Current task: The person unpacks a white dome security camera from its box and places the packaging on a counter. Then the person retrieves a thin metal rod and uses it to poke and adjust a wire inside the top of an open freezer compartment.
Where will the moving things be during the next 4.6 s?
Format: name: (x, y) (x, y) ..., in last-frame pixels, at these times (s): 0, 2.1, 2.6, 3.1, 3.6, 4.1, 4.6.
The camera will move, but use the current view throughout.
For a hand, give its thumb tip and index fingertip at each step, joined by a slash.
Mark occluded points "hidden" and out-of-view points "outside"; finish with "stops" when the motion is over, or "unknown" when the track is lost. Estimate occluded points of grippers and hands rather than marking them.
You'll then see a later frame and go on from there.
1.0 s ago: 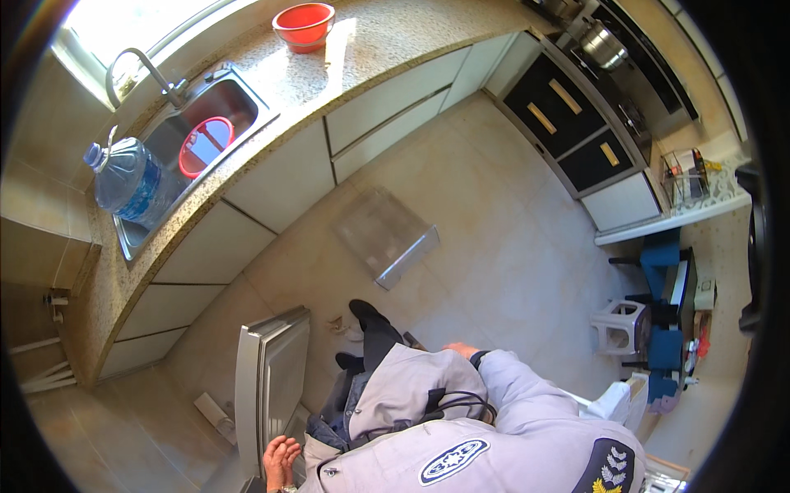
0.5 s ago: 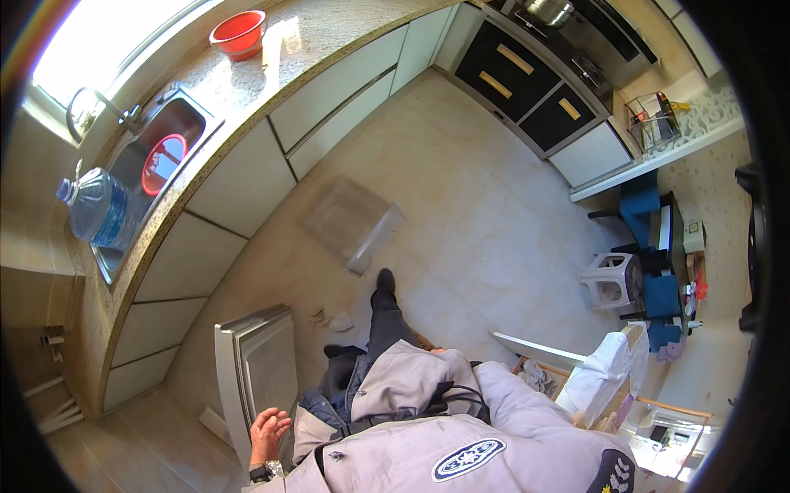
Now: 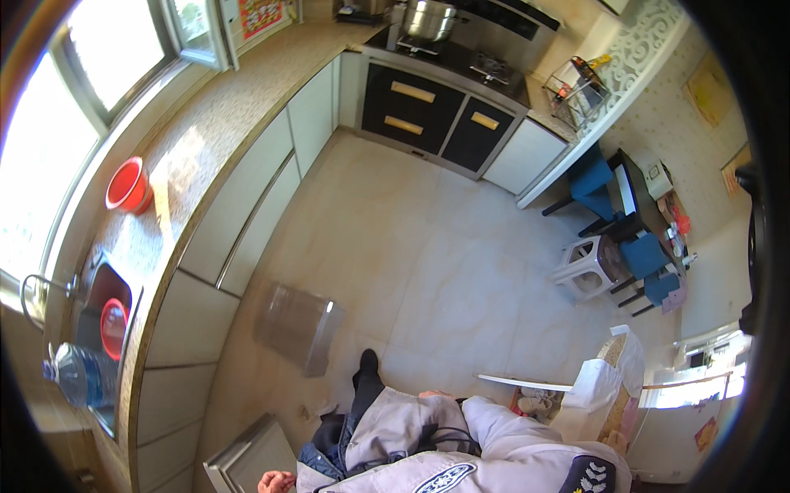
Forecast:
left hand: (276, 475)/(279, 473) (561, 33)/(572, 26) (531, 54)/(522, 48) (516, 65)/(504, 63) (520, 68)/(507, 69) stops

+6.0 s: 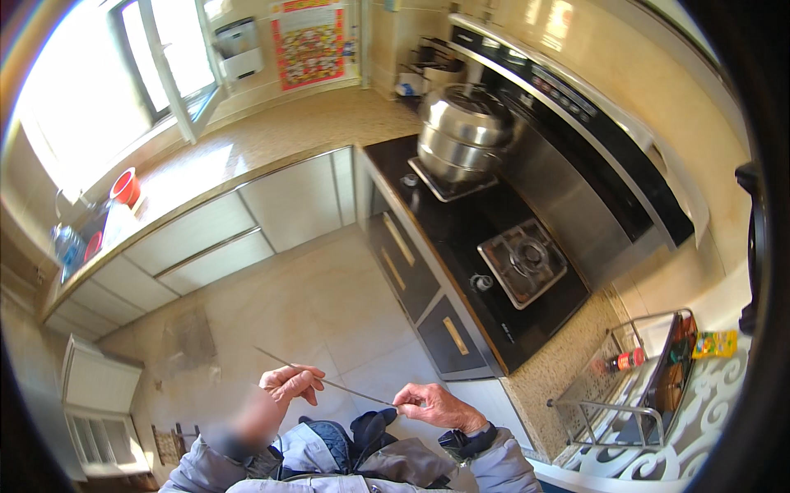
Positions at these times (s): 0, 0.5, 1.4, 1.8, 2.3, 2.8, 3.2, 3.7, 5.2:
thin metal rod: (348, 391) (188, 416) (104, 418) (91, 410) (80, 422) (75, 426) (69, 413) (90, 429) hidden
left hand: (308, 375)/(321, 375) (158, 419)/(169, 416) (98, 446)/(105, 442) (92, 453)/(96, 449) (85, 455)/(88, 451) (83, 463)/(84, 460) (65, 439)/(67, 438) (68, 440)/(71, 439) (126, 456)/(130, 458)
right hand: (400, 410)/(395, 404) (219, 416)/(209, 411) (102, 403)/(105, 411) (85, 406)/(90, 415) (75, 414)/(80, 421) (73, 426)/(76, 433) (66, 410)/(71, 418) (111, 404)/(115, 405) (174, 411)/(179, 410)

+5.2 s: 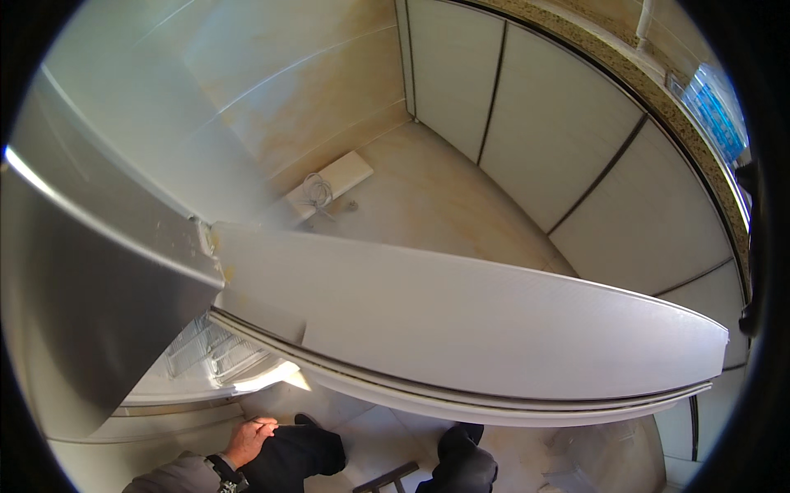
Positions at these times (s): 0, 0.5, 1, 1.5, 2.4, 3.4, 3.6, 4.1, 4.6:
thin metal rod: hidden hidden hidden outside (234, 379) (222, 365) (226, 373) (240, 371) (250, 381)
left hand: (271, 426)/(274, 426) (266, 418)/(269, 415) (243, 422)/(253, 413) outside/(264, 487) (260, 402)/(272, 398) (268, 400)/(281, 398) stops
right hand: (446, 430)/(450, 431) (472, 434)/(475, 437) (464, 439)/(456, 430) outside (193, 349)/(191, 335) (181, 334)/(188, 314) (179, 338)/(191, 317) (196, 331)/(189, 323) (202, 331)/(192, 326)

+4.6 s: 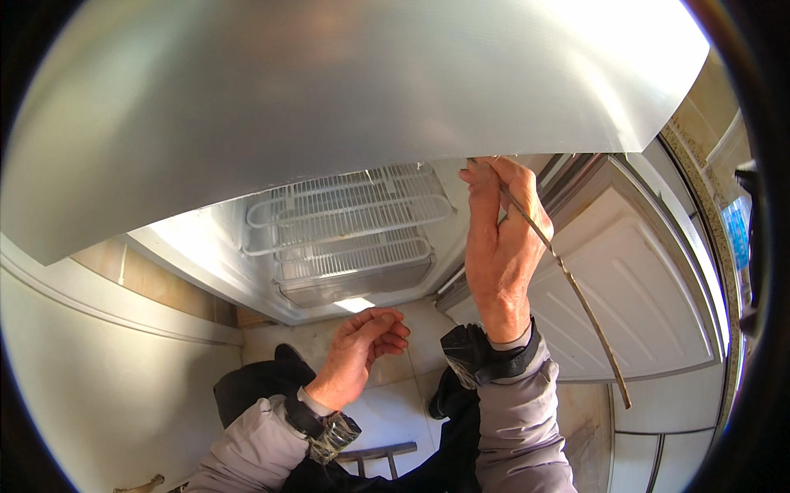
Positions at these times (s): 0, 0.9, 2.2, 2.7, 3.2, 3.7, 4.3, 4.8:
thin metal rod: (543, 239) (538, 236) (480, 275) (499, 263) (510, 260) (534, 244) (473, 252) (515, 264)
left hand: (386, 318)/(398, 319) (384, 287)/(400, 286) (330, 220)/(354, 217) (331, 223)/(353, 219) stops
right hand: (482, 178)/(485, 165) (474, 179)/(477, 165) (437, 197)/(441, 174) (446, 185)/(449, 169) (458, 183)/(457, 165) (473, 174)/(473, 158) (442, 183)/(442, 168) (461, 184)/(462, 170)

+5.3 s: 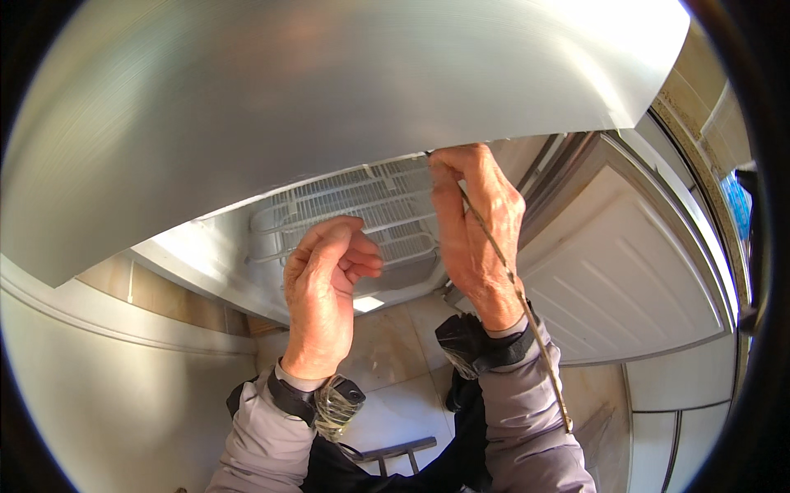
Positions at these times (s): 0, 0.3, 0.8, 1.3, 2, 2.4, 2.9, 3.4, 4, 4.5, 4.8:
thin metal rod: (502, 261) (478, 270) (509, 259) (480, 255) (541, 257) (551, 239) (520, 225) (503, 190) (503, 189) (463, 199) (454, 202)
right hand: (445, 177)/(448, 162) (430, 177)/(429, 168) (446, 178)/(448, 170) (439, 175)/(439, 166) (480, 169)/(479, 155) (470, 165)/(472, 155) (443, 149)/(447, 138) (432, 128)/(433, 117) (439, 130)/(443, 122) (422, 143)/(421, 129) (420, 144)/(418, 124)

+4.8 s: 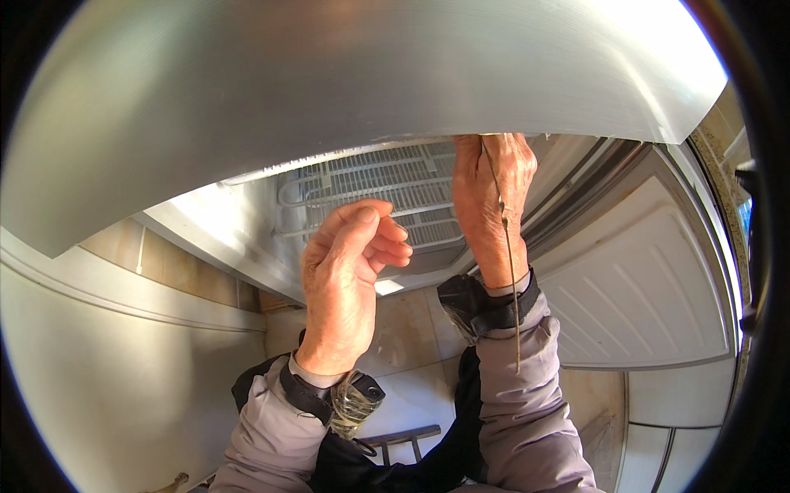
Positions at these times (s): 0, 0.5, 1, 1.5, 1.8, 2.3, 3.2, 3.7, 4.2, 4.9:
thin metal rod: (499, 195) (521, 198) (540, 190) (556, 230) (586, 217) (583, 215) (602, 229) (589, 254) (589, 279) (561, 285)
left hand: (364, 213)/(386, 207) (363, 213)/(386, 207) (360, 209)/(385, 202) (354, 210)/(378, 201) (357, 214)/(379, 205) (383, 225)/(403, 219) (382, 224)/(402, 221) (373, 223)/(393, 218) (371, 223)/(390, 216) (367, 220)/(387, 216)
right hand: (467, 127)/(468, 105) (478, 122)/(478, 105) (477, 115)/(482, 100) (482, 140)/(486, 123) (528, 145)/(531, 133) (516, 144)/(502, 134) (528, 161)/(522, 147) (520, 171)/(519, 156) (531, 168)/(522, 155) (514, 177)/(515, 164)

